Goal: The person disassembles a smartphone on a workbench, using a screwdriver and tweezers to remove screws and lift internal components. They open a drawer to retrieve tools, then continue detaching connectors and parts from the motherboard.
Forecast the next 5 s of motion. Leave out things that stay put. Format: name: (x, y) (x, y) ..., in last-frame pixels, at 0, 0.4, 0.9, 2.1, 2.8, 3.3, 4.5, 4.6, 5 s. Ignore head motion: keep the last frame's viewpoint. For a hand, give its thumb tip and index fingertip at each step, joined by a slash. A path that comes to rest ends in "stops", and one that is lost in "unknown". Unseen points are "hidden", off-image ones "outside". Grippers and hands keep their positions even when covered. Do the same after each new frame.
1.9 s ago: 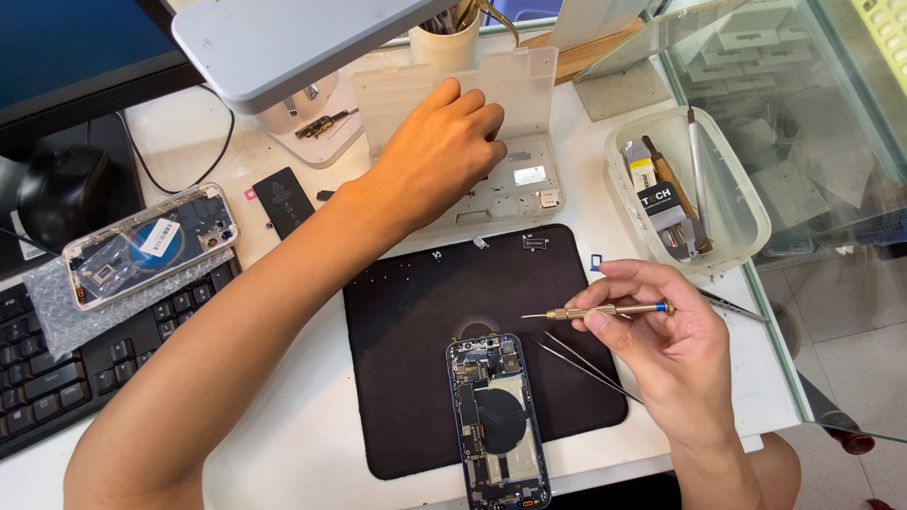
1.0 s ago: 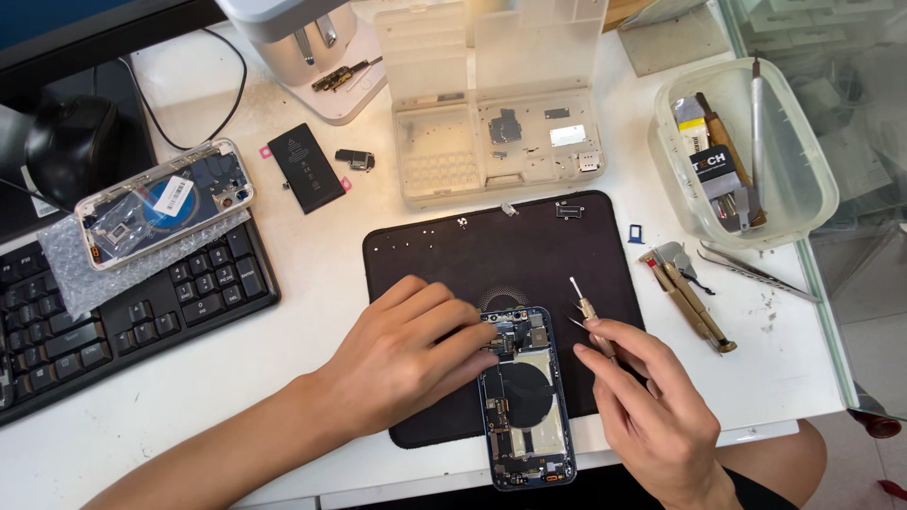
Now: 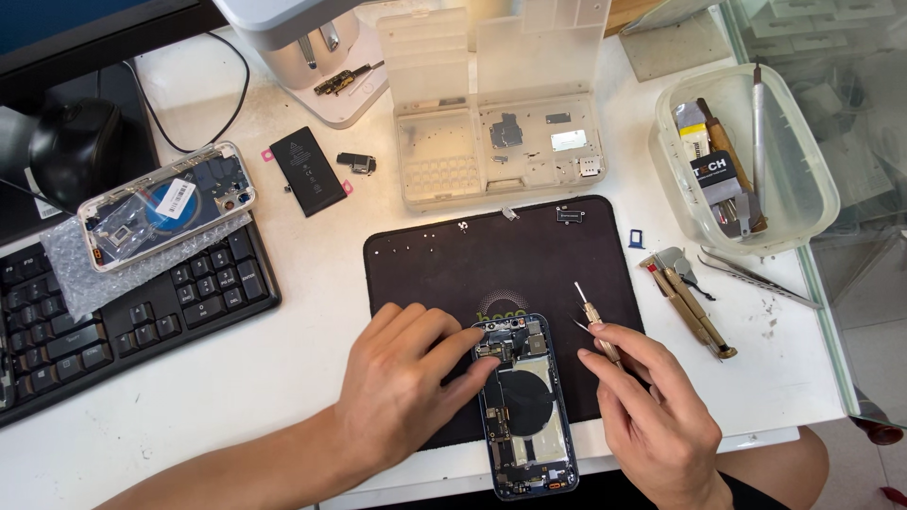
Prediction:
left hand: (489, 367)/(474, 338) (490, 370)/(483, 345) (494, 369)/(488, 344) (500, 360)/(491, 341) (493, 360)/(488, 340) (483, 382)/(484, 318) (485, 385)/(485, 325) stops
right hand: (604, 368)/(589, 346) (605, 372)/(588, 347) (598, 374)/(579, 348) (572, 361)/(567, 331) (509, 374)/(507, 354) (511, 366)/(506, 348) stops

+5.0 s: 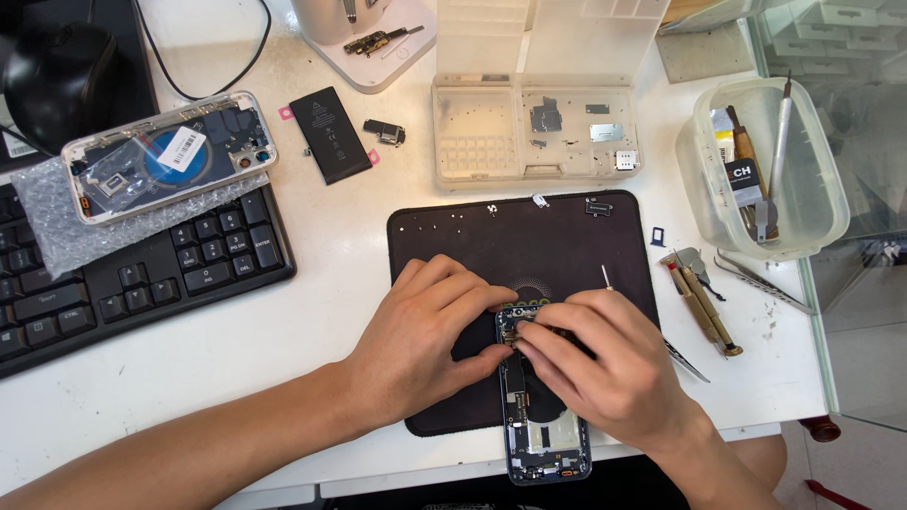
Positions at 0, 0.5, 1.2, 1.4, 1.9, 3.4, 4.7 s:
opened blue smartphone: (543, 394) (547, 391) (541, 391) (543, 377) (545, 348) stops
curved metal tweezers: (663, 341) (666, 344) (702, 302) (727, 278) (540, 417) (533, 411) (537, 408)
left hand: (503, 359)/(509, 301) (492, 405)/(535, 299) (478, 389)/(609, 296) (480, 392)/(574, 284) (473, 395)/(511, 278) stops
right hand: (530, 350)/(526, 323) (654, 361)/(662, 324) (715, 324)/(687, 284) (728, 300)/(706, 251) (535, 425)/(532, 388) (523, 421)/(523, 386) (524, 414)/(522, 374)

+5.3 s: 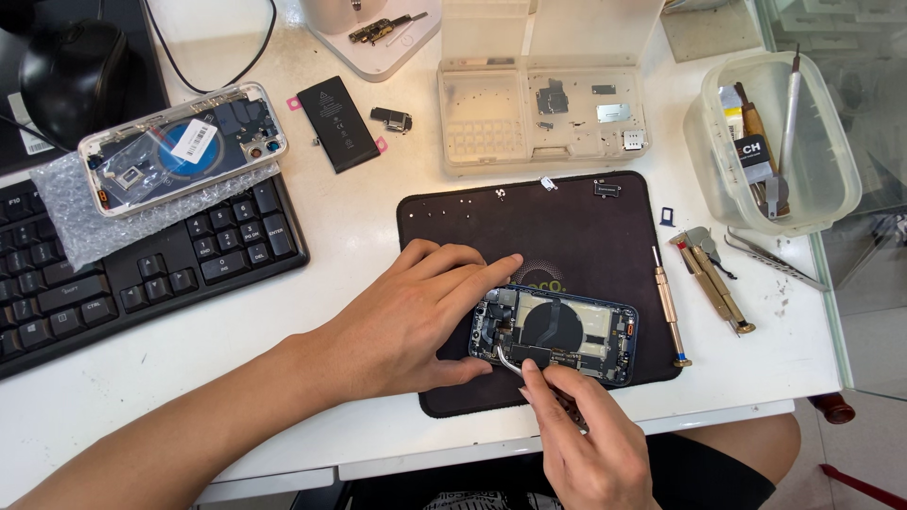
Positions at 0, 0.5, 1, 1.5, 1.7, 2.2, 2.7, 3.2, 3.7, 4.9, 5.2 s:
curved metal tweezers: (548, 388) (549, 390) (556, 392) (562, 400) (557, 394) (548, 382) (546, 382) (548, 380) (548, 379) (541, 382) (544, 385)
left hand: (483, 379)/(514, 261) (484, 379)/(513, 261) (478, 381)/(521, 323) (483, 382)/(499, 349) (487, 380)/(495, 348) (485, 381)/(488, 344) (480, 383)/(484, 343) (482, 380)/(486, 336) (485, 379)/(489, 332) (483, 378)/(512, 307) (484, 377)/(511, 308)
right hand: (532, 399)/(531, 364) (528, 393)/(528, 361) (542, 393)/(547, 360) (549, 403)/(553, 369) (544, 400)/(550, 366) (537, 388)/(537, 351) (542, 387)/(532, 352) (529, 385)/(527, 352) (534, 386)/(537, 351) (531, 389)/(525, 352) (531, 392)/(530, 355)

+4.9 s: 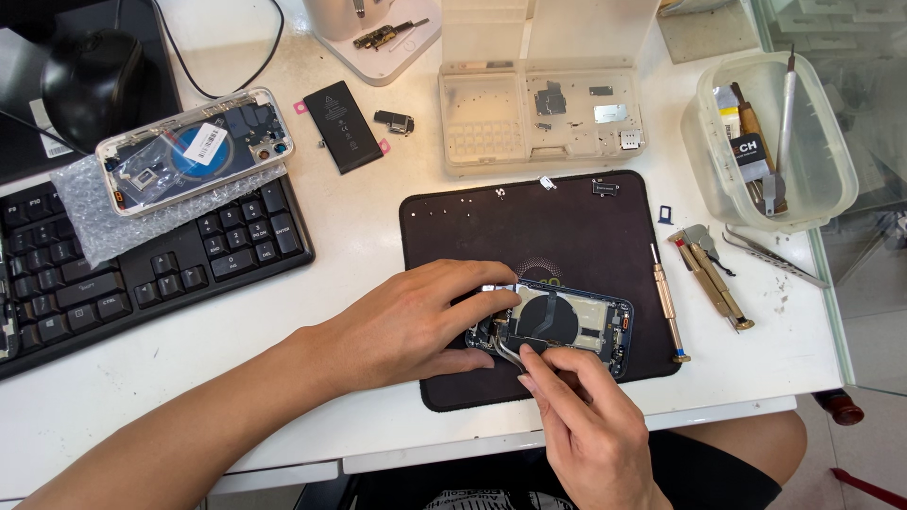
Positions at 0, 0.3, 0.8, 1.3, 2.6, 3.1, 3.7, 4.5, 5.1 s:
curved metal tweezers: (541, 378) (545, 380) (553, 386) (530, 357) (529, 377) stops
left hand: (484, 373)/(511, 303) (484, 372)/(510, 303) (475, 372)/(510, 281) (473, 374)/(504, 252) (473, 373)/(509, 244) stops
right hand: (532, 385)/(525, 348) (532, 388)/(530, 351) (546, 386)/(549, 351) (489, 350)/(502, 321) (510, 387)/(512, 349) (519, 381)/(507, 352) (518, 382)/(505, 353) stops

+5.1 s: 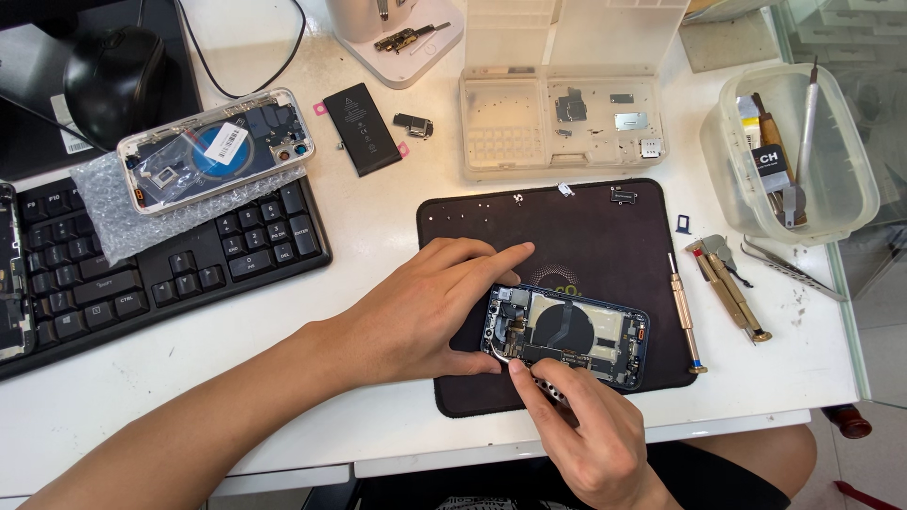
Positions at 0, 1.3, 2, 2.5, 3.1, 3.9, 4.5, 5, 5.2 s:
curved metal tweezers: (543, 384) (546, 384) (539, 369) (542, 350) (549, 352) (561, 342) (572, 334) (563, 330) (562, 328)
left hand: (490, 377)/(526, 248) (491, 377)/(527, 247) (488, 379)/(526, 249) (485, 383)/(523, 246) (487, 385)/(519, 233) (487, 357)/(498, 279) (486, 344)/(492, 296) (487, 353)/(485, 306) (485, 357)/(485, 307)
right hand: (527, 384)/(516, 360) (529, 386)/(526, 361) (500, 357)/(529, 309) (494, 345)/(518, 299) (500, 344)/(521, 313) (525, 332)/(542, 308) (534, 323)/(549, 303) (529, 320)/(541, 303) (527, 319)/(539, 301)

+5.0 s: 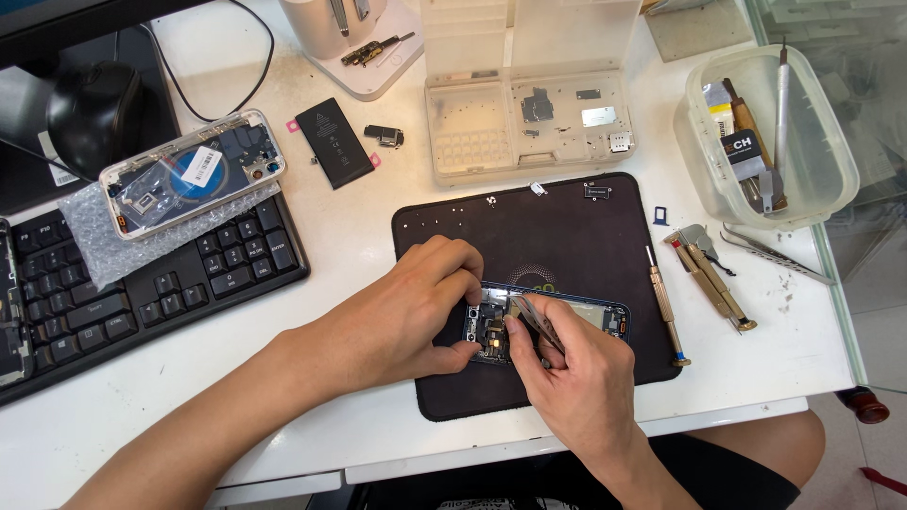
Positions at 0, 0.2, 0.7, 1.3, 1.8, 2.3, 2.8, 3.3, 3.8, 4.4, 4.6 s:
curved metal tweezers: (544, 329) (544, 326) (545, 327) (550, 341) (513, 320) (509, 318) (509, 318) (546, 309) (513, 328) (506, 321) (511, 320)
right hand: (510, 321)/(521, 302) (509, 319)/(519, 301) (511, 321)/(522, 299) (515, 331)/(517, 316) (491, 330)/(490, 310) (490, 332)/(493, 309) (489, 332)/(493, 309) (512, 320)/(508, 299) (502, 337)/(501, 319) (496, 331)/(507, 319) (497, 331)/(502, 316)

